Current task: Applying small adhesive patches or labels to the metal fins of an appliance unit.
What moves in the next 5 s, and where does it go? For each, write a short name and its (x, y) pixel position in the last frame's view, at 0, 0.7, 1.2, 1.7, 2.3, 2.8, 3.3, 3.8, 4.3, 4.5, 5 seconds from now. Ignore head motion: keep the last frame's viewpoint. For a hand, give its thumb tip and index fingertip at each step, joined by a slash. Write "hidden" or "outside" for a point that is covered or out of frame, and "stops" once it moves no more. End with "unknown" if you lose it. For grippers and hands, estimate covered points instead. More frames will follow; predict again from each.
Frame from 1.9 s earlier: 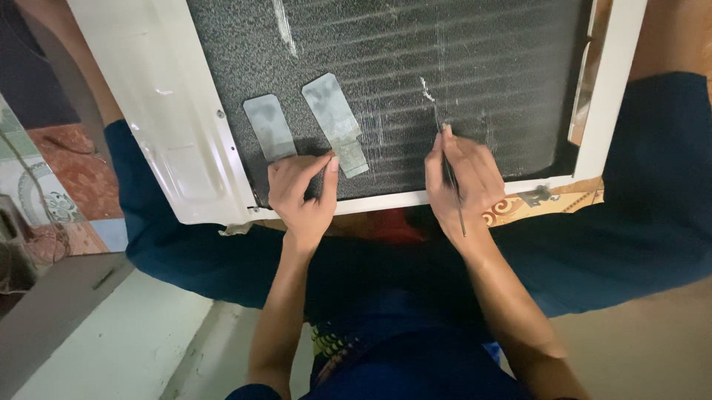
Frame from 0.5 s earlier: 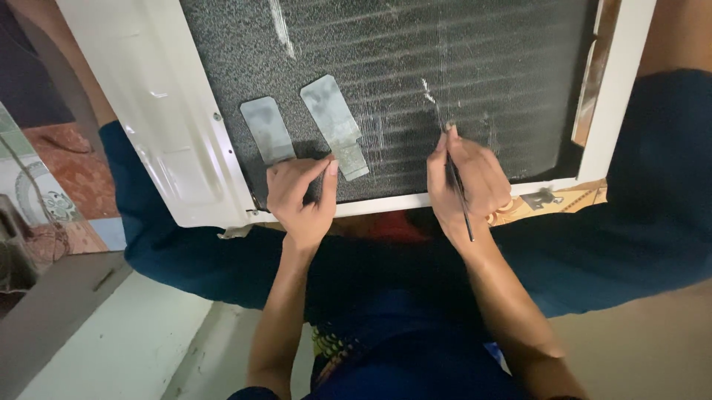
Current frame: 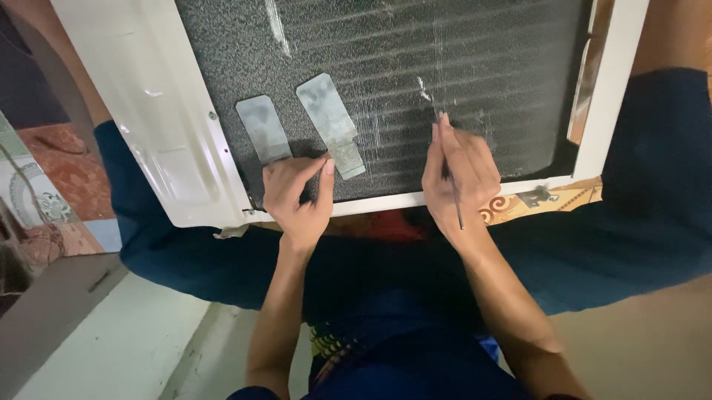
right hand: (439, 122)/(437, 119) (441, 132)/(439, 134) (440, 133)/(437, 136) (438, 134)/(436, 136) (441, 132)/(437, 128) (435, 127)/(435, 120) (437, 131)/(438, 125) (436, 122)/(435, 115) (439, 130)/(437, 121) (441, 128)/(438, 125) (441, 130)/(439, 129)

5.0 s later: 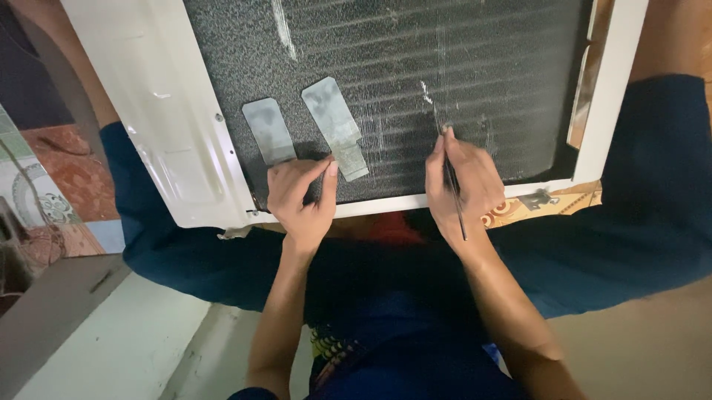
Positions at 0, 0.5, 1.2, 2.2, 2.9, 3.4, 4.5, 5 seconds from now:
right hand: (444, 135)/(442, 134) (438, 134)/(436, 129) (436, 132)/(438, 127) (438, 128)/(437, 127) (438, 130)/(440, 124) (442, 134)/(442, 129) (442, 133)/(443, 133) (439, 130)/(437, 120)

